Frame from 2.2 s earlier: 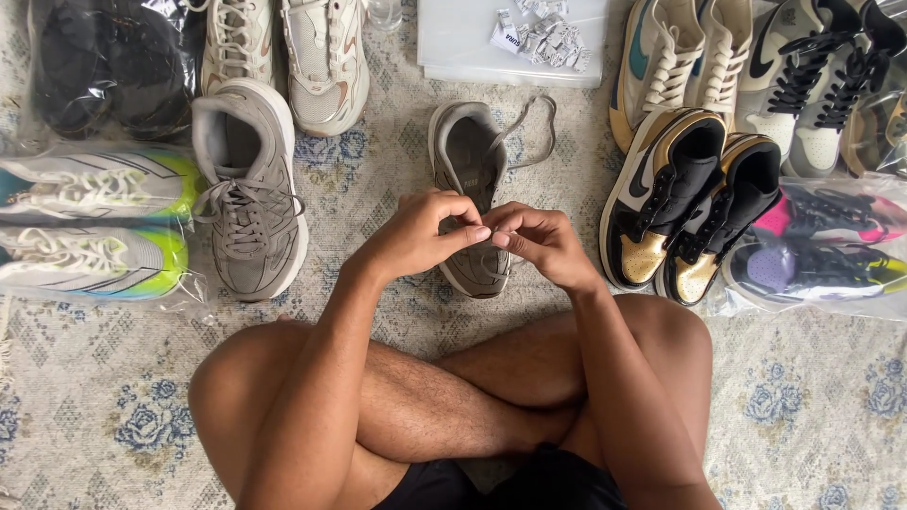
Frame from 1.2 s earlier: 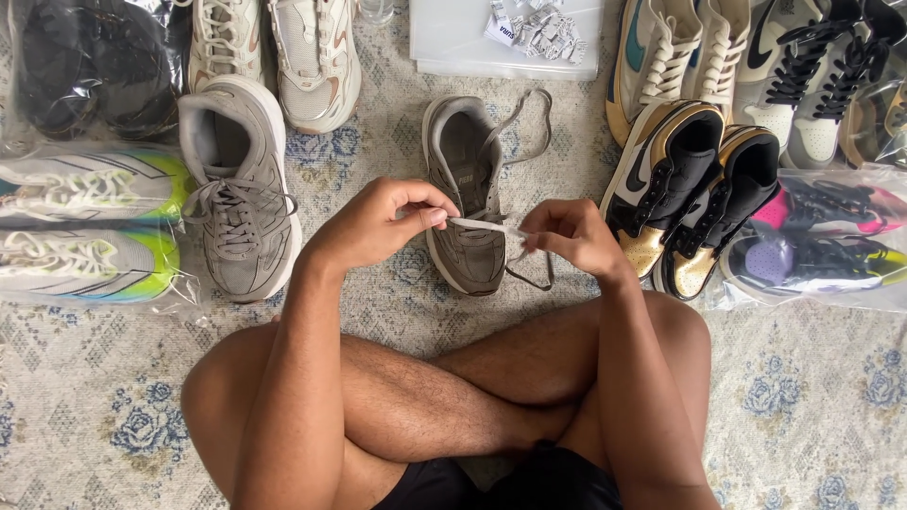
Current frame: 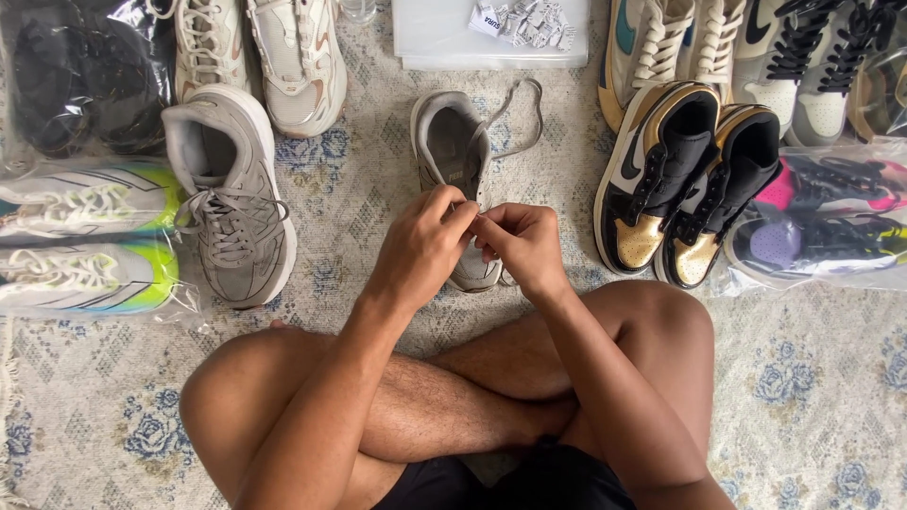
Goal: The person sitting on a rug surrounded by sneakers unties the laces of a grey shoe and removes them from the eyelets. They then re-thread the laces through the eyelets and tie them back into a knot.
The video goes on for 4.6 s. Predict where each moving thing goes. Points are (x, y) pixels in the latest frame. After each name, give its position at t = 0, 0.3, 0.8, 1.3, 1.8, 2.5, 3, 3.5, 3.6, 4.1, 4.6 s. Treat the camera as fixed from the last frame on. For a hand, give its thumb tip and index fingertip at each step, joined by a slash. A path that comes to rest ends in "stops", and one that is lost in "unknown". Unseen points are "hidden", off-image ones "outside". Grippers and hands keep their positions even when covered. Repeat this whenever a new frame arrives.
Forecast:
grey shoelace: (475, 220) (484, 222) (463, 233) (452, 226) (453, 230) (454, 228) (455, 231) (461, 223) (461, 223) (456, 219) (467, 217)
left hand: (464, 225)/(473, 210) (468, 222)/(482, 211) (438, 208)/(431, 201) (439, 214)/(436, 208) (443, 216)/(441, 207) (454, 222)/(444, 214) (451, 231)/(443, 215) (459, 211)/(452, 196) (454, 210)/(448, 201) (446, 213)/(446, 200) (446, 213)/(446, 200)
right hand: (473, 223)/(474, 231) (486, 225)/(486, 229) (486, 230)/(478, 232) (471, 223)/(466, 210) (471, 225)/(463, 210) (471, 225)/(457, 209) (470, 220)/(457, 217) (469, 219)/(461, 224) (469, 219)/(459, 220) (467, 218)/(462, 215) (493, 209)/(487, 204)

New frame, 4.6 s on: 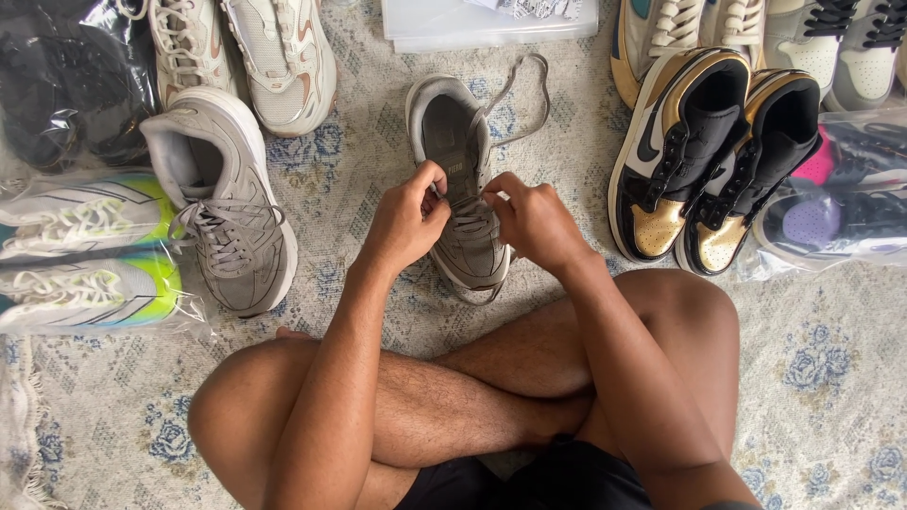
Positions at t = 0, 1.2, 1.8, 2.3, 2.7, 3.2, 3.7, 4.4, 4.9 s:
grey shoelace: (466, 211) (471, 213) (475, 211) (476, 226) (466, 217) (468, 216) (463, 220) (476, 223) (485, 224)
left hand: (443, 207)/(443, 194) (462, 277)/(428, 199) (460, 274)/(439, 259) (409, 222)/(385, 204) (378, 194)/(361, 187) (367, 185)/(350, 167) (354, 175)/(341, 153) (452, 217)/(442, 209) (504, 265)/(475, 248)
right hand: (494, 201)/(488, 196) (523, 234)/(538, 231) (525, 266)/(531, 268) (560, 232)/(566, 241) (561, 232)/(562, 241) (550, 239)/(553, 250) (527, 256)/(532, 261) (515, 248)/(518, 253) (490, 242)/(496, 252)

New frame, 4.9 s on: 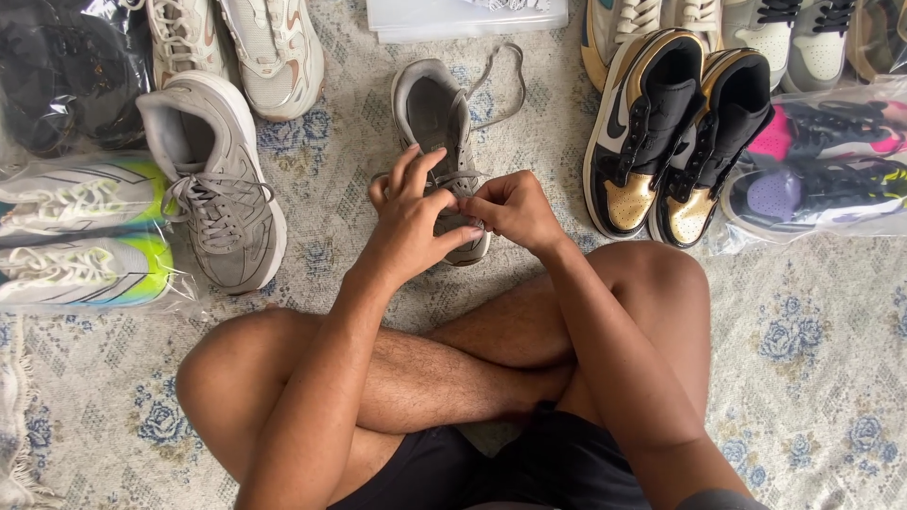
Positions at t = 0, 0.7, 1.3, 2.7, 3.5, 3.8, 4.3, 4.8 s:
grey shoelace: (459, 191) (456, 187) (439, 196) (452, 203) (454, 198) (450, 196) (450, 194) (452, 201)
left hand: (478, 229)/(452, 215) (450, 216)/(440, 223) (421, 200)/(411, 211) (424, 221)/(419, 226) (417, 203)/(420, 214) (406, 188)/(406, 202) (404, 196)/(400, 205) (432, 220)/(430, 225)
right hand: (464, 207)/(471, 217) (473, 184)/(463, 192) (461, 211)/(450, 194) (501, 227)/(494, 218) (513, 236)/(503, 209) (511, 238)/(505, 213) (517, 237)/(508, 219) (469, 231)/(453, 201)

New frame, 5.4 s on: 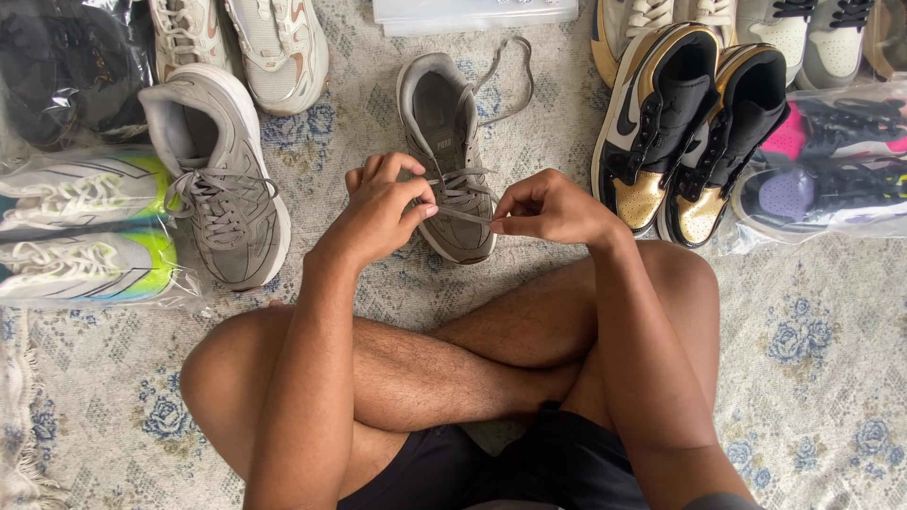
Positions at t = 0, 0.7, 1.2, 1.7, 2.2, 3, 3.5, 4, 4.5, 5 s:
grey shoelace: (459, 203) (470, 199) (468, 188) (454, 183) (454, 188) (467, 177) (460, 187) (453, 192) (437, 180) (458, 183)
left hand: (428, 209)/(422, 209) (430, 187)/(431, 186) (434, 183)/(449, 148) (421, 181)/(438, 156) (423, 183)/(436, 164) (425, 185)/(441, 166) (436, 198)/(442, 139) (426, 178)/(421, 132) (328, 122)/(325, 108) (439, 193)/(446, 173)
right hand: (499, 231)/(496, 231) (537, 237)/(538, 239) (503, 184)/(502, 160) (470, 180)/(480, 171) (485, 188)/(491, 185) (542, 169)/(548, 168) (492, 175)/(498, 156) (479, 187)/(479, 178) (479, 187)/(484, 181) (474, 180)/(479, 174)

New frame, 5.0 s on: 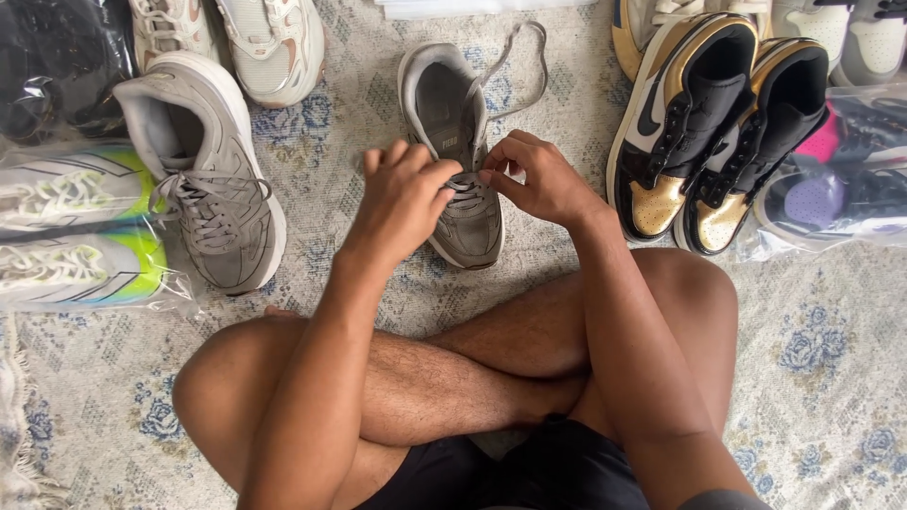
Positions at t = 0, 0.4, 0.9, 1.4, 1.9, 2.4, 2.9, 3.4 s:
left hand: (447, 191)/(454, 170) (443, 182)/(442, 183) (430, 195)/(428, 197) (431, 195)/(427, 198) (431, 198)/(426, 202) stops
right hand: (486, 179)/(492, 171) (487, 185)/(495, 178) (499, 183)/(507, 178) (567, 167)/(573, 164) (462, 179)/(462, 169) (469, 178)/(476, 178) (540, 144)/(547, 151) (476, 156)/(477, 142)

